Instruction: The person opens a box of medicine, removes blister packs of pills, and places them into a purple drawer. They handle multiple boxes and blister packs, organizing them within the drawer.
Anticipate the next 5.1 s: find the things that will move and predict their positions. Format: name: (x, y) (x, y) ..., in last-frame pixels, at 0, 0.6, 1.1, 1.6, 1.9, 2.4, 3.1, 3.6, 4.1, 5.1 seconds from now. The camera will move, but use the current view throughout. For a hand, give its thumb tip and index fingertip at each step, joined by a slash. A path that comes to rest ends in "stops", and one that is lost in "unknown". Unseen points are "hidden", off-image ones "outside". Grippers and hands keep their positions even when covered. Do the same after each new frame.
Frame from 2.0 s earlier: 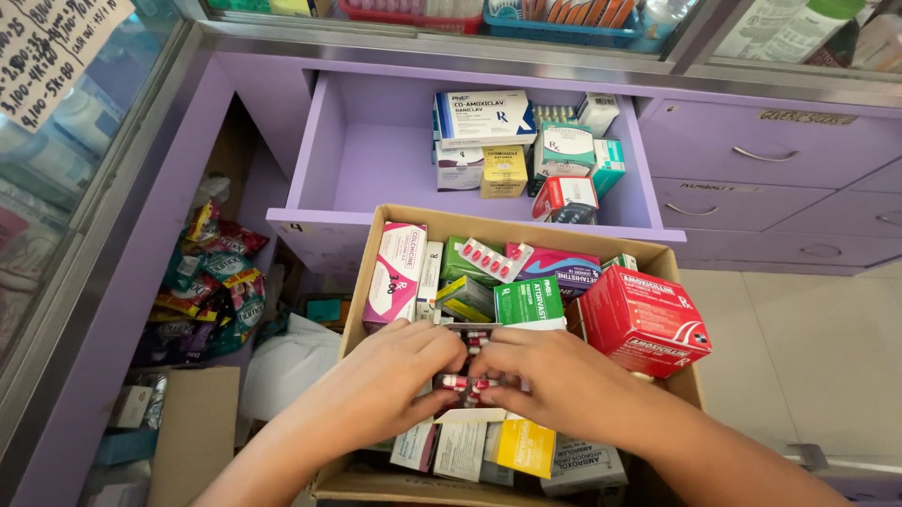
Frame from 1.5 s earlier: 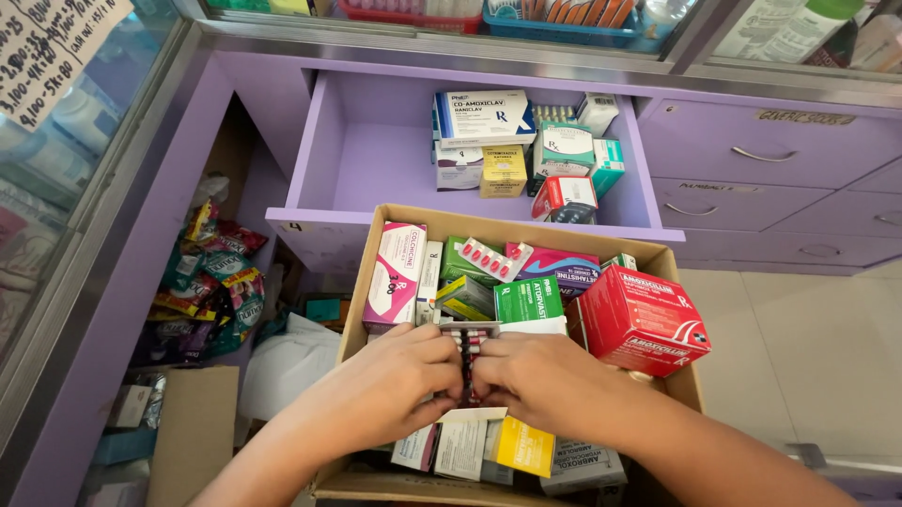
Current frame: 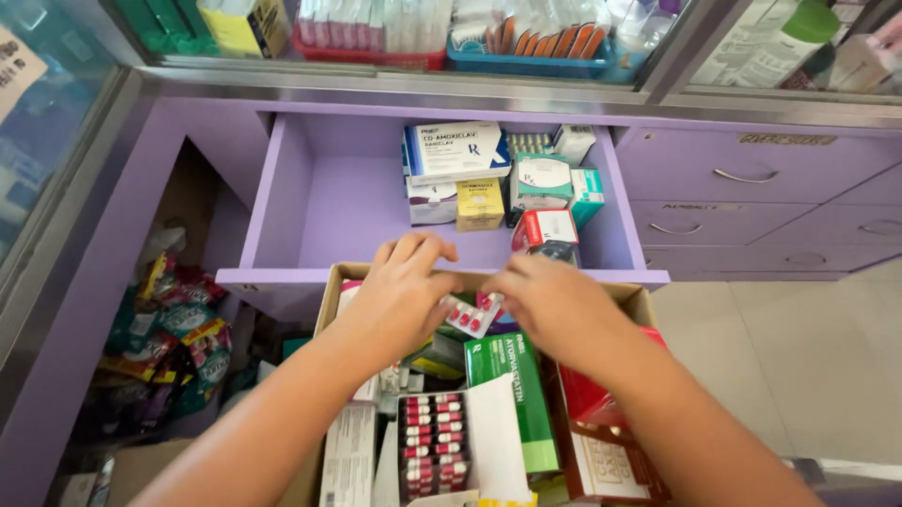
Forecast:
blister pack of red and white capsules: (471, 314) (464, 307) (469, 309) (462, 329) (439, 412) (426, 451) (432, 481) (422, 506) (429, 503) (424, 487)
left hand: (446, 309)/(460, 290) (437, 315)/(452, 287) (448, 302)/(461, 280) (419, 331)/(455, 298) (397, 442)/(449, 398) (403, 474)/(419, 422) outside/(404, 472) outside/(408, 479) outside/(401, 499) outside
right hand: (512, 308)/(490, 291) (510, 305)/(497, 291) (505, 305)/(493, 288) (509, 344)/(512, 321) (472, 460)/(487, 427) (454, 493)/(456, 440) outside/(439, 480) outside/(420, 499) outside/(447, 487) outside

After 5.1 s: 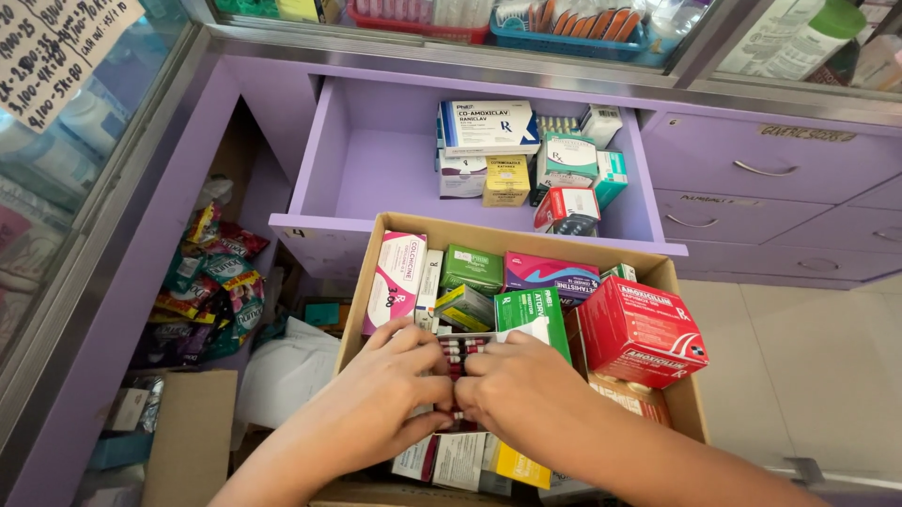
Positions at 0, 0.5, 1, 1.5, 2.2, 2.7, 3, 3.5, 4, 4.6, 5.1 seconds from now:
yellow Amoxicillin box: (459, 386) (459, 386) (459, 386) (456, 381) (458, 381) (460, 371) (469, 336) (480, 251) (476, 253) stops
left hand: (447, 429)/(438, 413) (447, 436)/(440, 425) (446, 406)/(436, 388) (448, 407)/(440, 388) (439, 368)/(441, 337) (423, 342)/(416, 337) (427, 318)/(416, 310) (448, 222)/(443, 206) (447, 228)/(438, 210) (450, 225)/(453, 197) (453, 227)/(459, 218)
right hand: (470, 411)/(481, 414) (479, 422)/(491, 422) (483, 403)/(484, 390) (486, 401)/(482, 384) (488, 436)/(499, 422) (532, 391)/(516, 388) (555, 335)/(537, 323) (557, 233)/(542, 216) (539, 220)/(527, 198) (524, 235)/(494, 195) (508, 262)/(500, 218)

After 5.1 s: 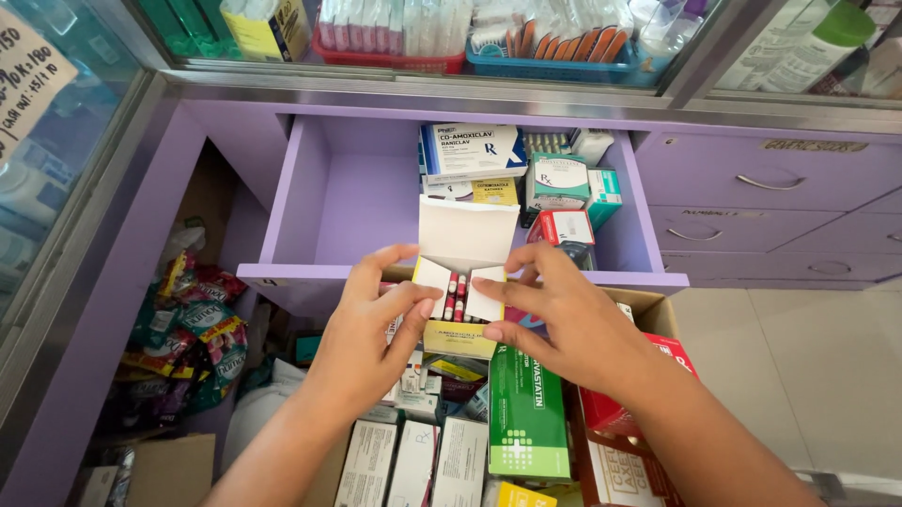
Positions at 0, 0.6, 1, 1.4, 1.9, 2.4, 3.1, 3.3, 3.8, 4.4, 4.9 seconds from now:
yellow Amoxicillin box: (459, 304) (458, 306) (459, 307) (461, 306) (463, 307) (463, 307) (464, 308) (462, 308) (472, 304) (468, 283) (381, 169)
left hand: (428, 305)/(435, 293) (432, 313)/(402, 287) (442, 333)/(422, 290) (431, 319)/(428, 299) (432, 321)/(434, 303) (433, 324)/(438, 306) (436, 338)/(445, 314) (434, 334)/(439, 315) (439, 339)/(422, 282) (429, 323)/(411, 264) (348, 202)/(329, 157)
right hand: (491, 339)/(480, 288) (499, 328)/(522, 287) (498, 334)/(484, 297) (499, 323)/(484, 299) (498, 328)/(489, 302) (498, 335)/(493, 308) (504, 342)/(511, 329) (501, 343)/(511, 331) (507, 339)/(510, 268) (510, 324)/(507, 256) (426, 204)/(443, 179)

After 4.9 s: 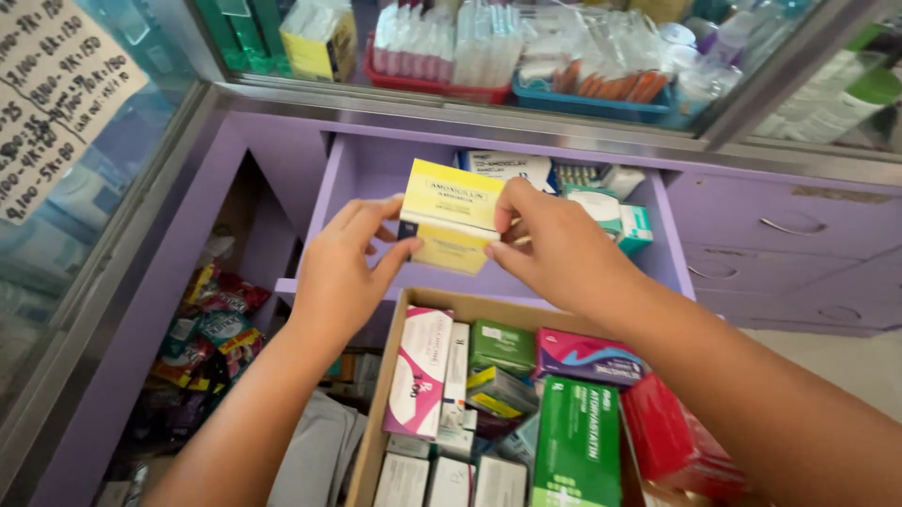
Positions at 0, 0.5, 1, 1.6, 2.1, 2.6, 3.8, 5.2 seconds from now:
yellow Amoxicillin box: (451, 214) (397, 198) (391, 212) (388, 227) (388, 227) (386, 228) (370, 166) (374, 163)
left hand: (415, 244)/(401, 201) (365, 202)/(353, 167) (351, 206)/(347, 189) (350, 235)/(355, 225) (355, 237)/(356, 227) (355, 231)/(356, 221) (360, 220)/(353, 172) (383, 193)/(383, 147)
right hand: (492, 250)/(511, 226) (415, 194)/(419, 174) (406, 216)/(409, 207) (404, 242)/(409, 234) (401, 254)/(398, 236) (399, 224)/(399, 225) (377, 220)/(385, 169) (394, 210)/(396, 172)

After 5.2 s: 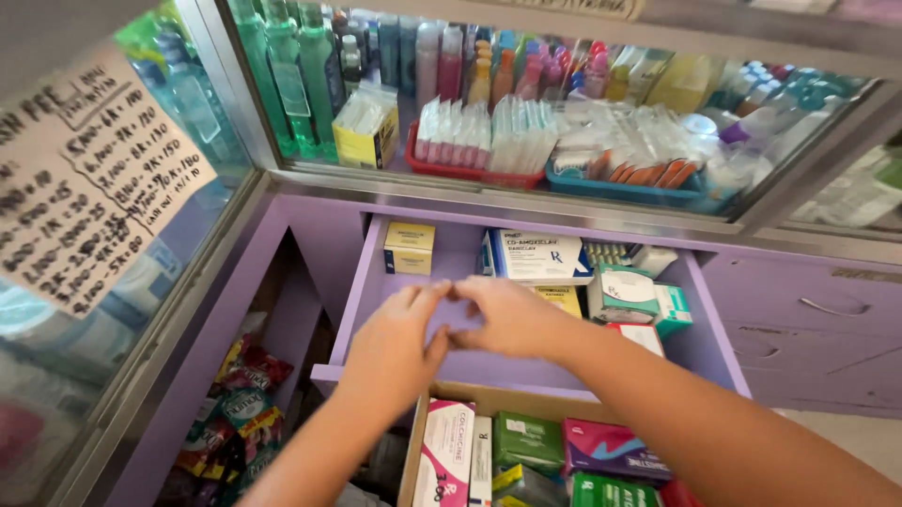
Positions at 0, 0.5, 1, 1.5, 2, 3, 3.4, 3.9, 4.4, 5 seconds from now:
red Amoxicillin box: (679, 496) (679, 496) (679, 496) (679, 496) outside outside outside (609, 489) outside outside
left hand: (443, 332)/(443, 285) (574, 490)/(582, 438) outside outside outside outside outside outside outside outside
right hand: (450, 342)/(449, 297) (589, 502)/(579, 438) outside outside outside outside outside outside outside outside

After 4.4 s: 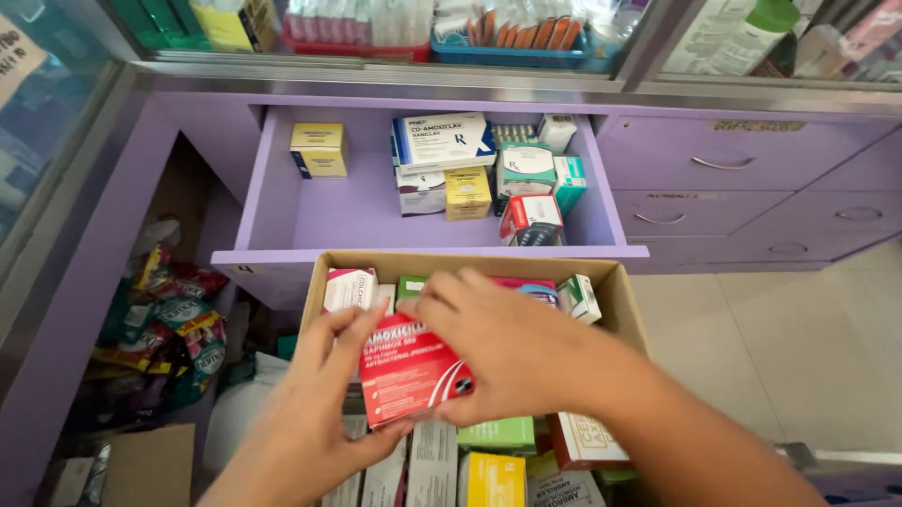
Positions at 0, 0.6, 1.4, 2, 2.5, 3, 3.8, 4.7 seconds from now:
red Amoxicillin box: (413, 369) (413, 408) (423, 402) (429, 415) (427, 411) (420, 408) (409, 411) (410, 407)
left hand: (405, 429)/(385, 293) (401, 480)/(396, 334) (397, 453)/(393, 355) (388, 469)/(390, 352) (409, 453)/(367, 304) (407, 471)/(410, 390) (369, 431)/(376, 405) (381, 430)/(386, 363)
right hand: (441, 414)/(412, 308) (430, 470)/(413, 356) (453, 443)/(416, 348) (465, 419)/(434, 371) (448, 341)/(448, 307) (432, 327)/(438, 315) (415, 428)/(423, 400) (451, 415)/(457, 408)

